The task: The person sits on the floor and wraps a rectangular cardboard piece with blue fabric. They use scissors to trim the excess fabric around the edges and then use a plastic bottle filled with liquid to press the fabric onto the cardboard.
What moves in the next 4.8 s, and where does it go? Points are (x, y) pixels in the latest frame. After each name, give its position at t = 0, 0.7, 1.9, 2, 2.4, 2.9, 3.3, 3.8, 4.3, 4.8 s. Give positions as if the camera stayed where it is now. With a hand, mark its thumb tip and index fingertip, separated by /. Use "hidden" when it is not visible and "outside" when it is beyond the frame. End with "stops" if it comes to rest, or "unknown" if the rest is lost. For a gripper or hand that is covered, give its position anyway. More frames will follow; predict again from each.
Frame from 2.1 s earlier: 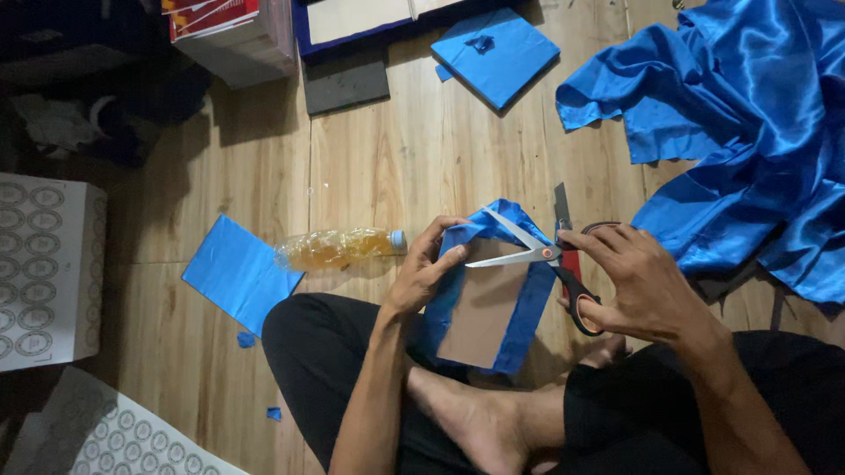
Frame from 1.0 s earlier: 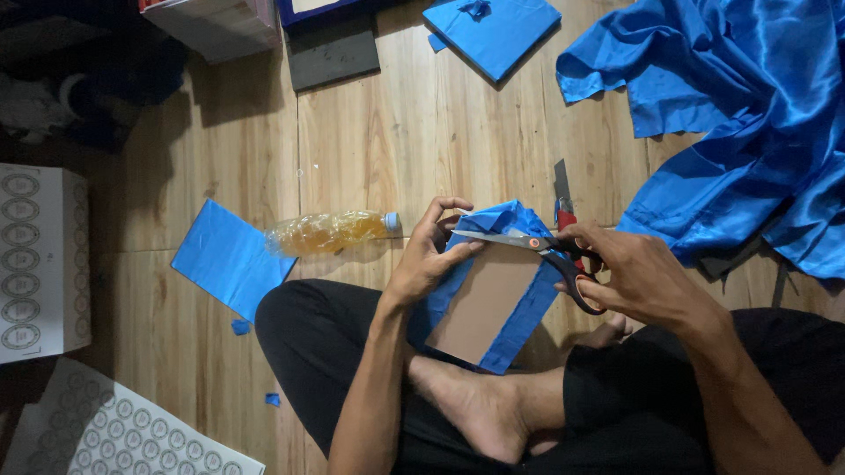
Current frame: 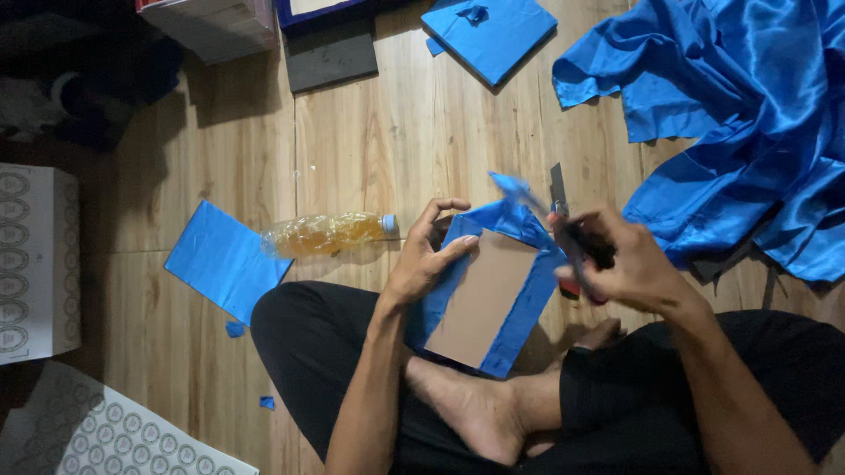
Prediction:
cardboard piece wrapped in blue fabric: (483, 293) (439, 272) (448, 282) (447, 282) (447, 278) (447, 271) (445, 264) (403, 269) (420, 283) (444, 255)
scissors with black and orange handles: (560, 231) (571, 248) (559, 257) (558, 255) (556, 249) (594, 221) (632, 198) (560, 209) (573, 207) (573, 207)
small triangular blue fabric scrap: (508, 185) (606, 147) stops
small narrow blue fabric scrap: hidden hidden hidden hidden hidden (524, 165) (501, 172) (474, 180) (581, 160) (685, 141)
left hand: (477, 246)/(469, 219) (410, 230)/(406, 198) (434, 235)/(430, 202) (434, 236)/(430, 202) (430, 232)/(427, 199) (421, 224)/(418, 198) (417, 220)/(411, 197) (374, 208)/(377, 183) (392, 221)/(397, 191) (407, 211)/(399, 190)
right hand: (566, 279)/(568, 230) (598, 312)/(588, 247) (594, 303)/(576, 255) (600, 300)/(576, 254) (609, 287)/(580, 251) (606, 249)/(604, 219) (615, 237)/(634, 190) (559, 253)/(590, 215) (438, 226)/(428, 188) (674, 133)/(678, 120)

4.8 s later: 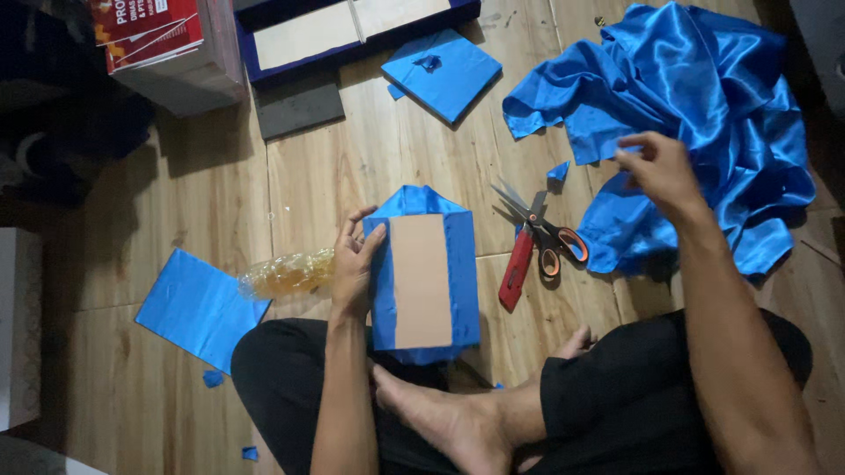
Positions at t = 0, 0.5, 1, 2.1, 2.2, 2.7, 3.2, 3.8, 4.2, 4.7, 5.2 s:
cardboard piece wrapped in blue fabric: (421, 277) (424, 251) (445, 249) (437, 215) stops
plastic bottle of yellow liquid: (298, 273) (298, 273) (298, 273) (298, 273) (298, 273) (333, 232) (428, 155) (455, 134) (443, 137) (427, 133) (403, 141)
left hand: (383, 235)/(374, 217) (399, 235)/(394, 212) (417, 242)/(415, 223) (368, 237)/(355, 201) (347, 268)/(345, 228) (357, 240)/(369, 233) (343, 226)/(317, 191) (423, 236)/(420, 222) (422, 234)/(416, 220) (413, 234)/(402, 217) (414, 235)/(408, 219)
right hand: (609, 149)/(612, 138) (706, 204)/(718, 153) (502, 252)/(495, 202) (479, 269)/(500, 238) (488, 263)/(502, 240) (438, 252)/(441, 222) (409, 209)/(415, 182) (417, 172)/(432, 147) (426, 170)/(427, 171) (413, 168)/(419, 142) (386, 177)/(390, 152)

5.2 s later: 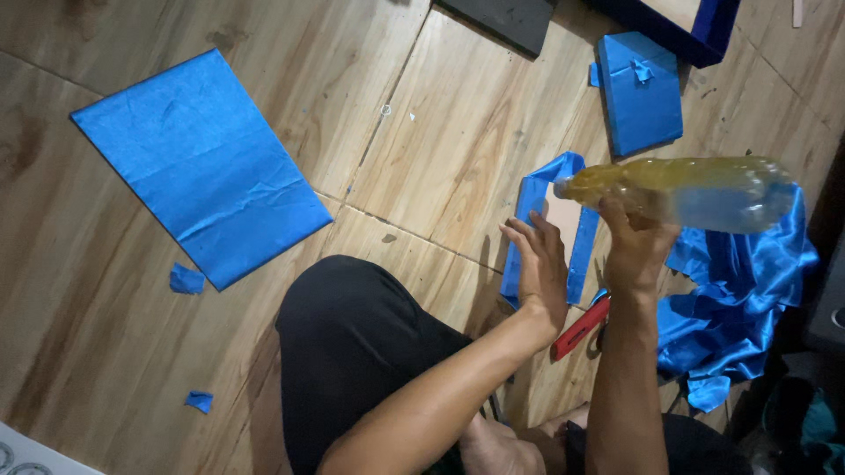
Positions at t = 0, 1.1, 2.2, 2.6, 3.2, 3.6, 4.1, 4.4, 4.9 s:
plastic bottle of yellow liquid: (681, 191) (626, 190) (646, 210) (625, 207) (648, 211) (672, 210) (643, 196) (707, 210) (688, 206)
right hand: (598, 195)/(629, 176) (577, 205)/(590, 195) (593, 217)/(610, 204) (593, 214)/(612, 199) (611, 215)/(632, 198) (618, 212)/(641, 193) (610, 201)/(633, 183) (634, 208)/(658, 193) (608, 217)/(621, 196)

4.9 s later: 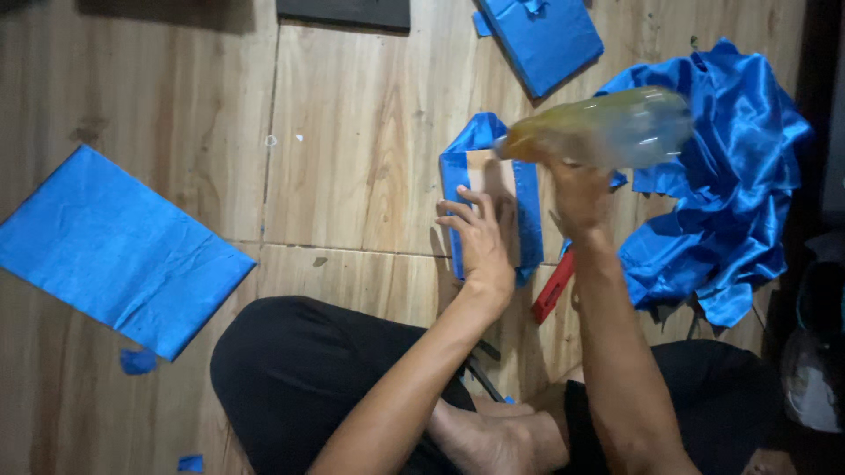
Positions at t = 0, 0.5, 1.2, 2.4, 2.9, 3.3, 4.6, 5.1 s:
plastic bottle of yellow liquid: (598, 132) (603, 123) (591, 127) (608, 124) (617, 133) (617, 130) (609, 116) (582, 123)
left hand: (493, 221)/(496, 203) (490, 224)/(485, 205) (495, 226)/(498, 208) (495, 227)/(500, 208) (495, 227)/(502, 207) (495, 223)/(500, 202) (496, 226)/(497, 209) (483, 220)/(475, 203)
right hand: (539, 165)/(540, 141) (522, 137)/(553, 125) (520, 140)/(543, 133) (536, 140)/(557, 124) (526, 150)/(539, 136) (526, 147)/(532, 135) (536, 129)/(582, 121) (551, 123)/(600, 108)

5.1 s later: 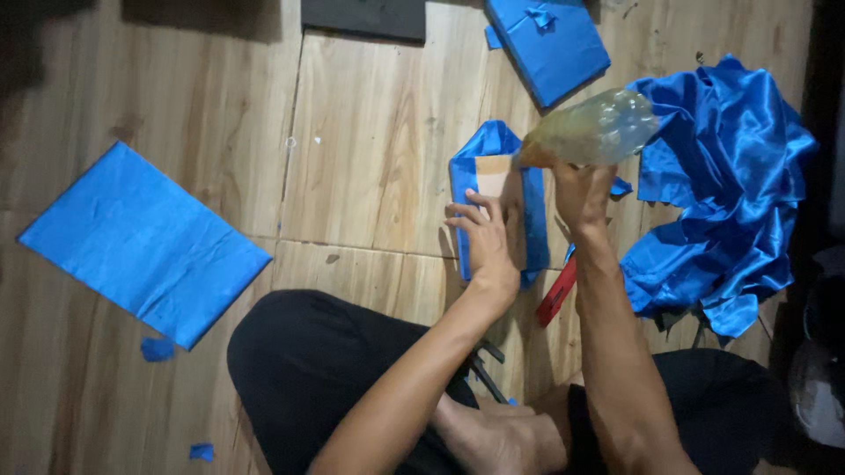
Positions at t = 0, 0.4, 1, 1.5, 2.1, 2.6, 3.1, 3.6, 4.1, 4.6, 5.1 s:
cardboard piece wrapped in blue fabric: (499, 206) (499, 206) (499, 206) (499, 206) (499, 206) (499, 206) (499, 206) (499, 206) (509, 234) stops
plastic bottle of yellow liquid: (589, 131) (605, 127) (541, 130) (559, 130) (522, 129) (458, 93) (367, 129) stops
left hand: (492, 223)/(484, 207) (504, 229)/(510, 211) (505, 226)/(499, 203) (513, 228)/(497, 209) (494, 227)/(485, 201) (505, 241)/(505, 202) (503, 248)/(503, 227) (481, 210)/(485, 194) (500, 175)/(509, 145) (500, 199)/(517, 175) (496, 198)/(508, 189)
right hand: (559, 130)/(606, 117) (558, 136)/(598, 115) (511, 153)/(527, 138) (507, 169)/(522, 144) (495, 165)/(503, 153) (443, 120)/(460, 133) (467, 132)/(463, 112) (517, 155)/(520, 144) (535, 178)/(535, 160) (543, 193)/(537, 190) (536, 199)/(532, 197)

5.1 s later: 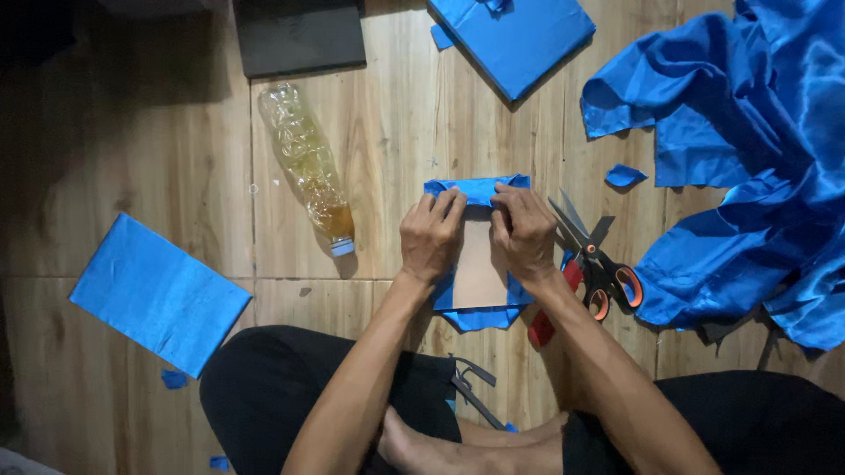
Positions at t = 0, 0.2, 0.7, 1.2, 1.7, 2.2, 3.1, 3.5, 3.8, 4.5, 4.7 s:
left hand: (457, 216)/(466, 206) (460, 215)/(466, 205) (468, 224)/(473, 205) (469, 224)/(475, 207) (468, 225)/(473, 204) (467, 228)/(470, 221) (459, 233)/(458, 203) (466, 233)/(469, 217) (464, 233)/(475, 215) (473, 232)/(485, 214) (473, 236)/(495, 212)
right hand: (501, 211)/(494, 211) (498, 214)/(495, 213) (495, 213)/(495, 211) (491, 213)/(485, 198) (492, 217)/(488, 206) (495, 215)/(485, 204) (489, 223)/(485, 218) (491, 220)/(484, 220) (491, 226)/(485, 229) (506, 218)/(506, 194) (506, 216)/(510, 191)

